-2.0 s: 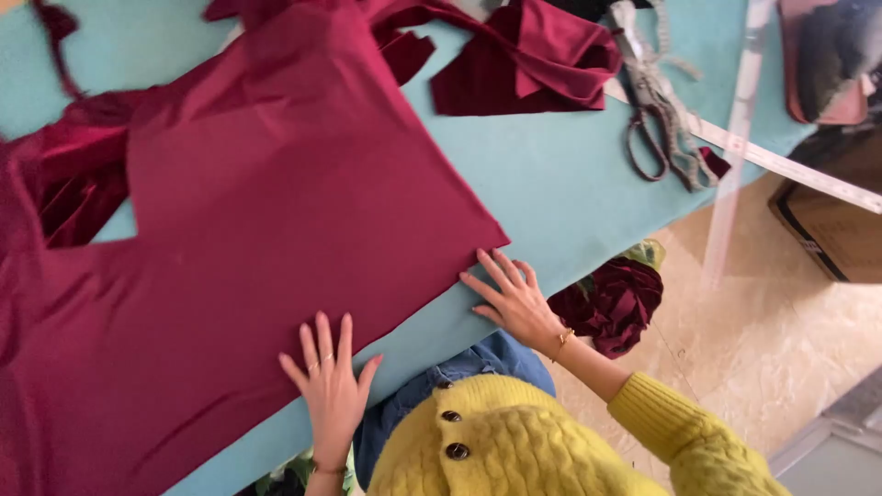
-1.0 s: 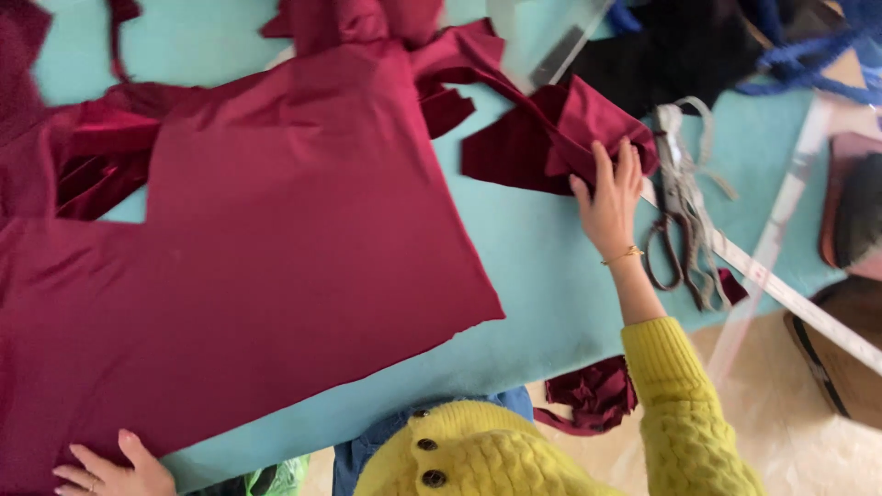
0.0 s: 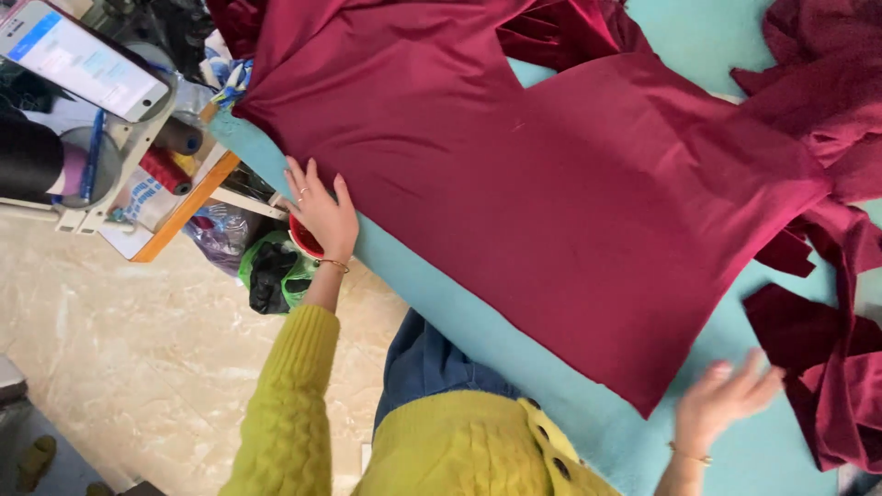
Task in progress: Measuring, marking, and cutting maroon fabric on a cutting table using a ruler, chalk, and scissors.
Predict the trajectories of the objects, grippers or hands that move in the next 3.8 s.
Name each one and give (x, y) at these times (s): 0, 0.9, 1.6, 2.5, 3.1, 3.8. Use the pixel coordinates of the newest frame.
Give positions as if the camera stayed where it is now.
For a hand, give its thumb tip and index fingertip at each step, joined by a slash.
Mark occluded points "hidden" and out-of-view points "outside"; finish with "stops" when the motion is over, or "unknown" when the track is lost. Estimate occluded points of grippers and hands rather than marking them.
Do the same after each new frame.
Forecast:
maroon velvet fabric scrap: (834, 372) (834, 372) (834, 372) outside outside outside
left hand: (335, 177)/(313, 159) (364, 187)/(335, 164) (643, 375)/(661, 335) (654, 374)/(673, 335) (673, 449)/(711, 414) (676, 448)/(711, 417)
right hand: (726, 364)/(757, 352) (630, 410)/(664, 393) (827, 438)/outside outside (863, 408)/(866, 422) (846, 411)/(855, 419)

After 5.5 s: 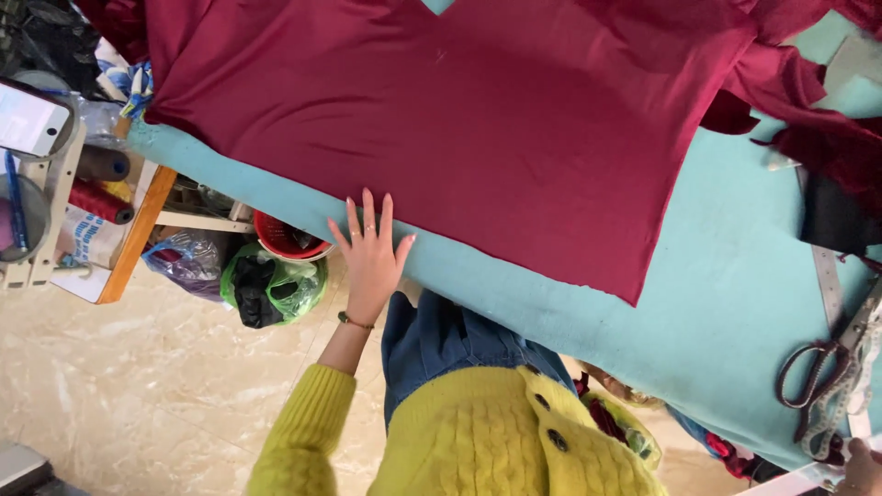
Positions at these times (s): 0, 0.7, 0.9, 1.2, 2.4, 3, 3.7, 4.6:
white tailor's chalk: hidden hidden hidden hidden (562, 254) (682, 286) (678, 292) (671, 291)
clear plastic ruler: (813, 475) (870, 455) outside outside (513, 235) (499, 225) (494, 224) (485, 225)
left hand: (415, 234)/(388, 197) (512, 280)/(513, 236) (514, 277)/(516, 238) (510, 273)/(516, 246) (417, 217)/(394, 185) (417, 214)/(397, 182) (414, 213)/(392, 182) (408, 214)/(386, 184)
right hand: (856, 428)/(868, 440) (877, 444)/(866, 454) outside/(880, 470) (877, 481)/(851, 485) (559, 250)/(566, 251) (687, 283)/(690, 289) (683, 289)/(684, 295) (675, 288)/(679, 295)

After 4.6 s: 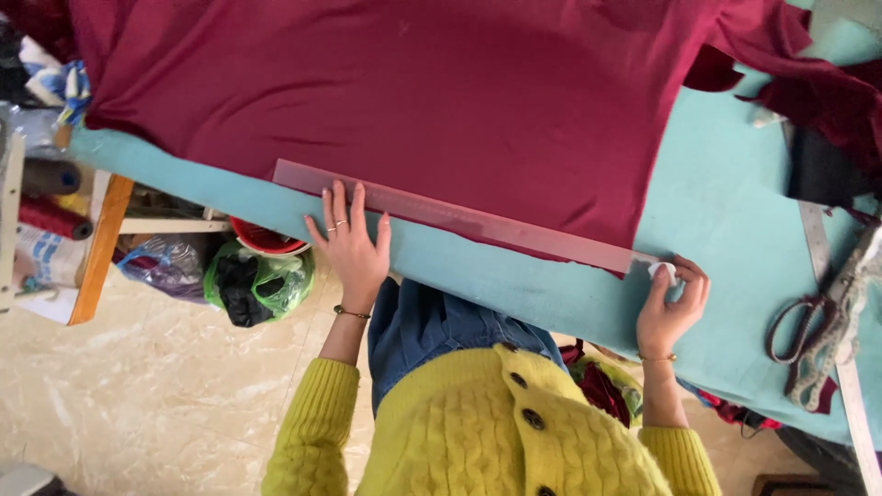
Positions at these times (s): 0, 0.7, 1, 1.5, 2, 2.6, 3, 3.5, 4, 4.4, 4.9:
clear plastic ruler: (469, 220) (450, 215) (451, 216) (453, 217) (454, 219) (455, 218) (454, 216) (454, 217) (461, 216) (475, 220) (472, 221)
left hand: (388, 214)/(360, 185) (389, 212)/(360, 183) (389, 211)/(359, 183) (390, 213)/(358, 185) (383, 215)/(355, 188) (385, 215)/(356, 188) (384, 215)/(358, 185) (387, 215)/(362, 184) (388, 216)/(368, 186) (386, 217)/(382, 191) (389, 220)/(388, 195)

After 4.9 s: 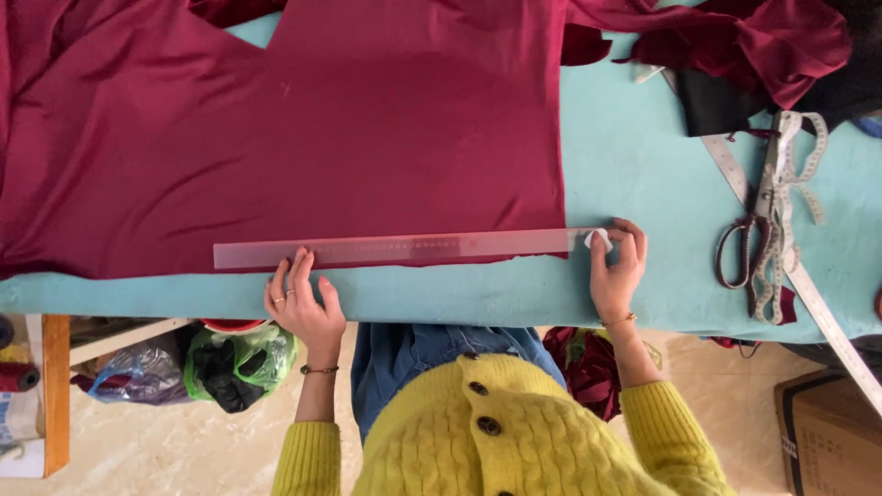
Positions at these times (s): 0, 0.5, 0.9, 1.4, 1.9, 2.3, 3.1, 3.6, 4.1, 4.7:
white tailor's chalk: (597, 238) (615, 222) (614, 214) stops
clear plastic ruler: (411, 248) (440, 240) (455, 231) (457, 221) (586, 60) (679, 11) (627, 31) stops
left hand: (321, 278)/(312, 255) (318, 275)/(313, 256) (317, 274)/(310, 254) (396, 256)/(368, 239) (384, 255)/(350, 237) (375, 252)/(345, 235) outside outside outside outside
right hand: (598, 234)/(605, 240) (623, 218)/(623, 221) (627, 207)/(634, 198) (538, 251)/(551, 229) (670, 163)/(689, 160) (700, 162)/(725, 147) (458, 200)/(466, 177) (493, 207)/(503, 184) (487, 212)/(496, 193) (466, 203)/(474, 186)

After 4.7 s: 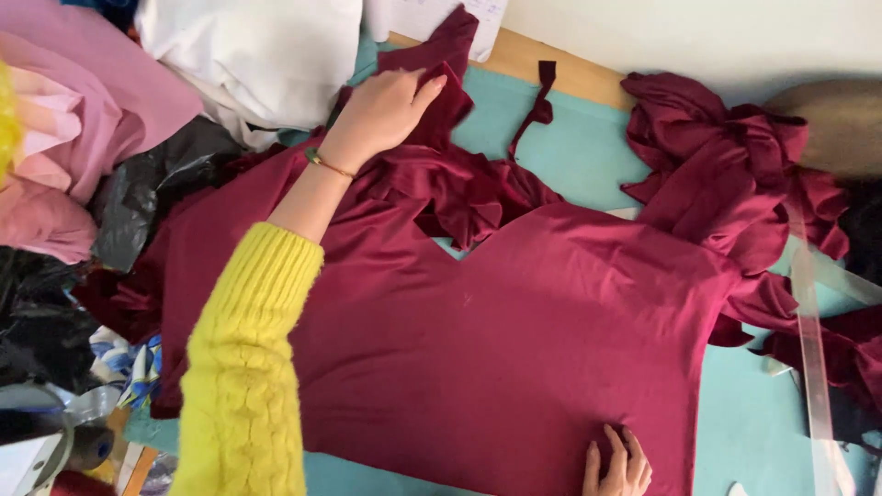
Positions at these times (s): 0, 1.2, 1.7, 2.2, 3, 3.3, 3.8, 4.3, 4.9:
maroon bodice piece with neckline: (434, 158) (520, 363) outside (510, 439) (535, 429) (516, 417) (500, 437) (508, 446) (499, 435)
left hand: (441, 81)/(419, 109) (516, 412)/(534, 343) (474, 467)/(485, 463) (470, 327)/(479, 306) (473, 349)/(468, 322) (411, 404)/(405, 388) (372, 451)/(367, 436) (412, 343)/(399, 343) (516, 388)/(498, 348)
right hand: (595, 442)/(609, 429) (535, 421)/(534, 431) outside (594, 436)/(609, 411) (634, 410)/(667, 396) (604, 487)/(630, 460) outside outside outside

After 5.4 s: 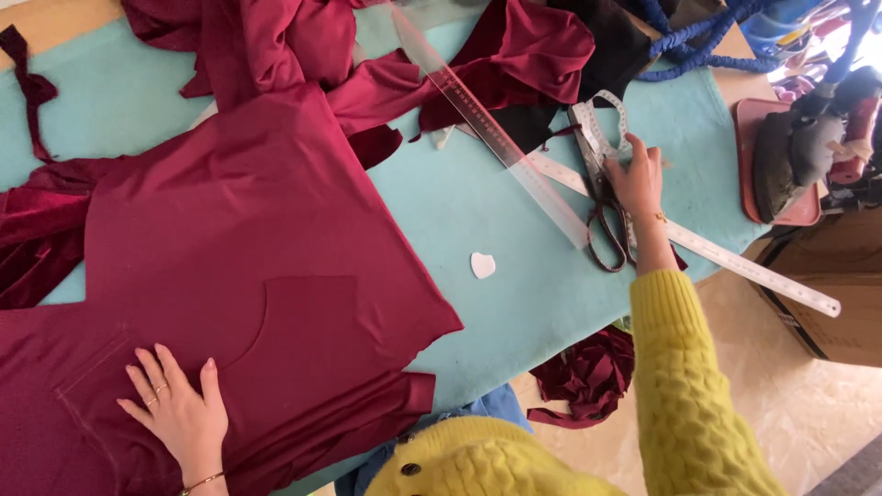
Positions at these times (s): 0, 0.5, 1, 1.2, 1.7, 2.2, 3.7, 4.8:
white measuring tape: (616, 138) (675, 108) (463, 242) (431, 255) (416, 255) (395, 272) (376, 283) (390, 280)
left hand: (209, 364)/(156, 348) (210, 366)/(156, 352) (204, 374)/(154, 360) (169, 407)/(135, 385) (136, 439)/(124, 421) (179, 401)/(172, 389) (140, 366)/(127, 353) (220, 384)/(217, 378)
right hand: (606, 160)/(627, 134) (621, 35)/(618, 48) (321, 346)/(310, 332) (316, 358)/(313, 345) (334, 363)/(328, 343) (245, 380)/(247, 379) (213, 389)/(209, 377) (221, 379)/(231, 374)

